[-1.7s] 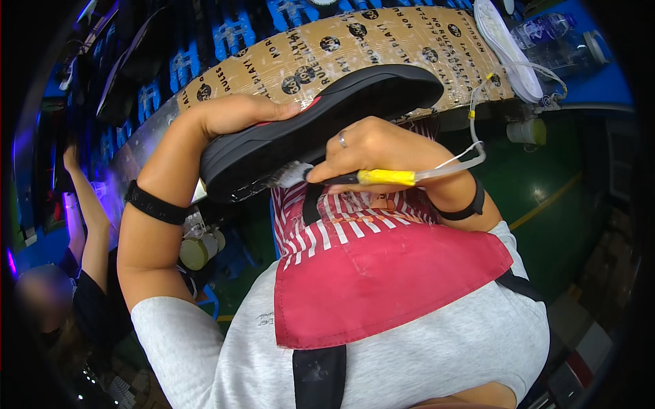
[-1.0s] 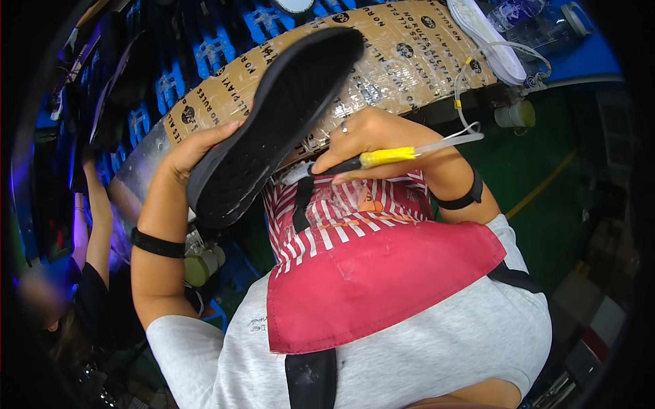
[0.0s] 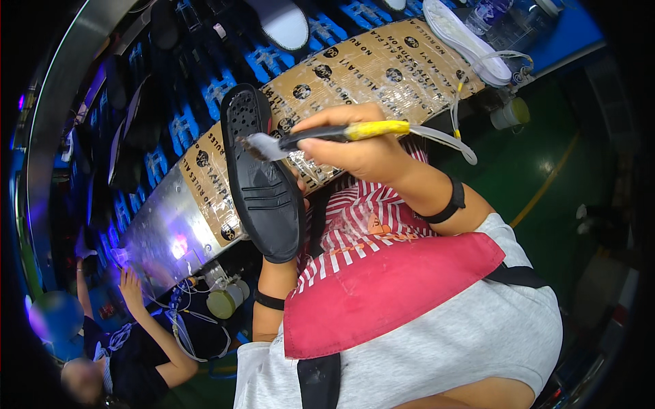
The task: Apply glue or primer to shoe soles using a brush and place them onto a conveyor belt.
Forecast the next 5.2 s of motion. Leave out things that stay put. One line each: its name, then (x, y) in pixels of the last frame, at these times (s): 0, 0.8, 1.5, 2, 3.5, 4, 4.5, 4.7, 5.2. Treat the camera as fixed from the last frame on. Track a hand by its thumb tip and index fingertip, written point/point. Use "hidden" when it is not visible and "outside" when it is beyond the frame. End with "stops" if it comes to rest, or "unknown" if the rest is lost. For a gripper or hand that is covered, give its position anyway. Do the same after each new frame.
glue brush with yellow tape and feed tube: (330, 134) (246, 169) (254, 193) (270, 232) (305, 228) (317, 228) (311, 238) (313, 223) (321, 227)
black shoe sole with red accent: (260, 174) hidden hidden (214, 151) (215, 132) (271, 155) (300, 148) (300, 156) (298, 177)
right hand: (307, 147)/(296, 132) (237, 169)/(241, 155) (245, 209)/(239, 191) (259, 236)/(249, 220) (300, 249)/(279, 236) (314, 249)/(294, 236) (304, 249)/(288, 239) (306, 241)/(289, 232) (315, 239)/(298, 229)

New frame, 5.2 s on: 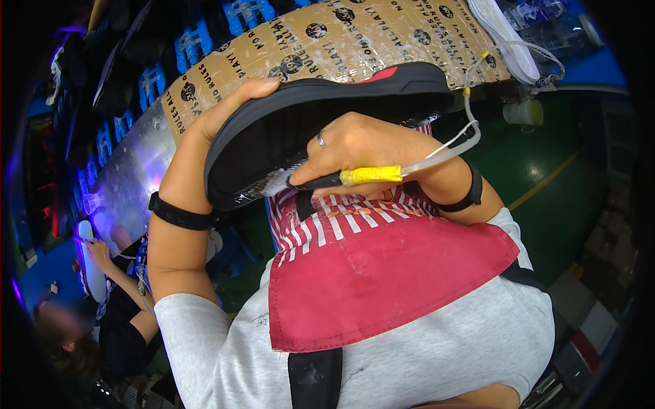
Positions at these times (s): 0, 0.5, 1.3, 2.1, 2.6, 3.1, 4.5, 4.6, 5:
glue brush with yellow tape and feed tube: (330, 180) (338, 187) (343, 158) (299, 85) (285, 123) (247, 30) (370, 51) (373, 56) (360, 58)
black shoe sole with red accent: (312, 115) (302, 124) (272, 109) (256, 104) (238, 100) (254, 118) hidden hidden hidden
left hand: (270, 75)/(297, 81) (261, 88)/(286, 101) (207, 77)/(256, 71) (197, 113)/(251, 82) (194, 127)/(235, 98) (215, 153)/(276, 123) unknown
right hand: (321, 192)/(301, 178) (334, 191)/(310, 186) (331, 182)/(314, 159) (283, 94)/(284, 69) (265, 148)/(265, 131) (240, 46)/(248, 40) (359, 51)/(354, 42) (361, 56)/(356, 46) (348, 60)/(343, 52)

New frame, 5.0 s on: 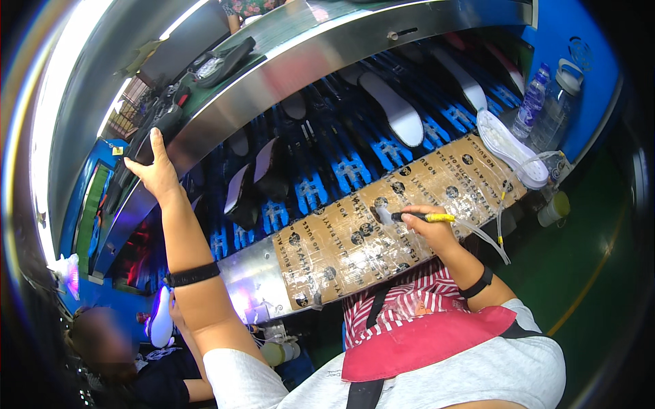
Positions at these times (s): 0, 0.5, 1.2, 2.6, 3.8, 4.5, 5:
glue brush with yellow tape and feed tube: (412, 217) (410, 221) (381, 212) (376, 225) (399, 237) (409, 230) (404, 228)
black shoe sole with red accent: (161, 125) (161, 110) (160, 99) stops
black shoe sole with red accent: hidden (126, 155) (126, 155) (126, 155) (126, 155) (140, 145) (128, 171)
left hand: (158, 129)/(128, 156) (164, 117)/(135, 129) (156, 150)/(155, 140) (156, 150)/(152, 138) unknown
right hand: (405, 220)/(402, 213) (402, 224)/(401, 218) (371, 216)/(371, 207) (367, 232)/(363, 221) (392, 242)/(388, 229) (400, 237)/(398, 224) (396, 235)/(393, 223)

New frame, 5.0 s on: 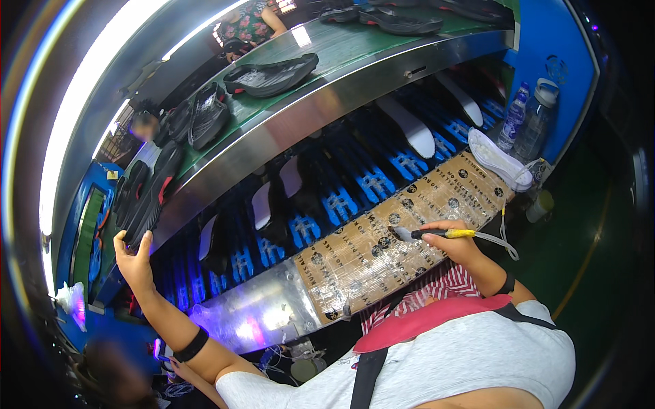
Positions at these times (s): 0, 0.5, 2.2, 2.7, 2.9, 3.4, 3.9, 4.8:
glue brush with yellow tape and feed tube: (431, 233) (436, 236) (441, 247) (445, 237) (439, 248) (434, 249) (400, 243) (388, 262)
black shoe sole with red accent: (154, 194) (155, 194) (180, 214) (334, 261) (353, 278) (364, 284) hidden hidden
left hand: (146, 233)/(131, 229) (144, 230)/(126, 225) (166, 235)/(179, 192) (311, 261)/(349, 249) (338, 276)/(367, 268) (350, 287)/(383, 278) unknown
right hand: (426, 238)/(422, 230) (430, 241)/(427, 233) (435, 253)/(431, 243) (440, 241)/(433, 231) (436, 252)/(428, 242) (425, 255)/(420, 245) (394, 242)/(393, 228) (386, 261)/(383, 247)

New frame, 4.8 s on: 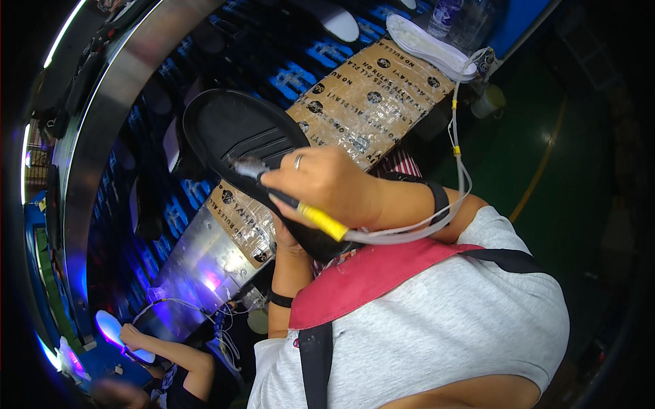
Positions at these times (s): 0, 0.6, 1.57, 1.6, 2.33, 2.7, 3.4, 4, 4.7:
glue brush with yellow tape and feed tube: (287, 198) (300, 220) (307, 234) (308, 235) (322, 234) (329, 234) (338, 224) (348, 212) (347, 203)
black shoe sole with red accent: hidden hidden (220, 189) (218, 192) (233, 160) (303, 164) (306, 188) (301, 194) (280, 179)
right hand: (285, 196)/(275, 181) (290, 236)/(279, 215) (302, 246)/(286, 233) (305, 250)/(287, 238) (321, 248)/(303, 239) (330, 245)/(312, 239) (338, 239)/(320, 235) (349, 225)/(332, 222) (346, 218)/(327, 213)

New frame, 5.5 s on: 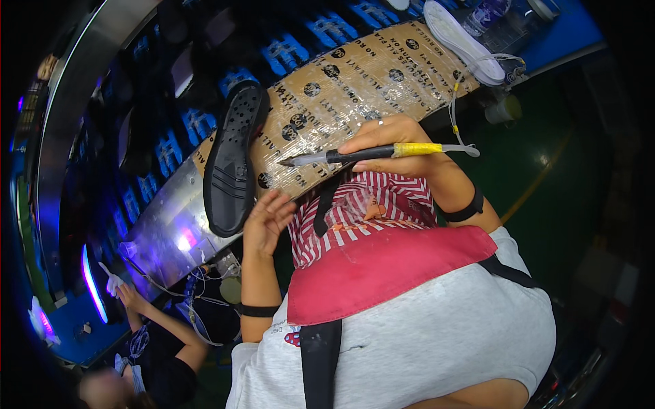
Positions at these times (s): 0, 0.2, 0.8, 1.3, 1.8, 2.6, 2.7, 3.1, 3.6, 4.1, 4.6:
glue brush with yellow tape and feed tube: (363, 153) (358, 147) (275, 137) (289, 165) (289, 184) (255, 172) (254, 163) (257, 179) (273, 202) (299, 198) (306, 191)
black shoe sole with red accent: (233, 158) (233, 158) (246, 160) (251, 154) (254, 143) hidden hidden hidden (225, 138) (201, 138) (195, 130)
left hand: (272, 208)/(273, 189) (251, 234)/(250, 225) (229, 219)/(241, 202) (234, 188)/(253, 162) (237, 181)/(267, 146) unknown
right hand: (358, 171)/(344, 152) (351, 164)/(337, 142) (264, 149)/(252, 139) (280, 177)/(273, 170) (286, 198)/(278, 182) (250, 185)/(247, 165) (244, 177)/(240, 158) (251, 198)/(244, 182) (266, 212)/(255, 192) (286, 218)/(270, 197) (298, 217)/(280, 196)

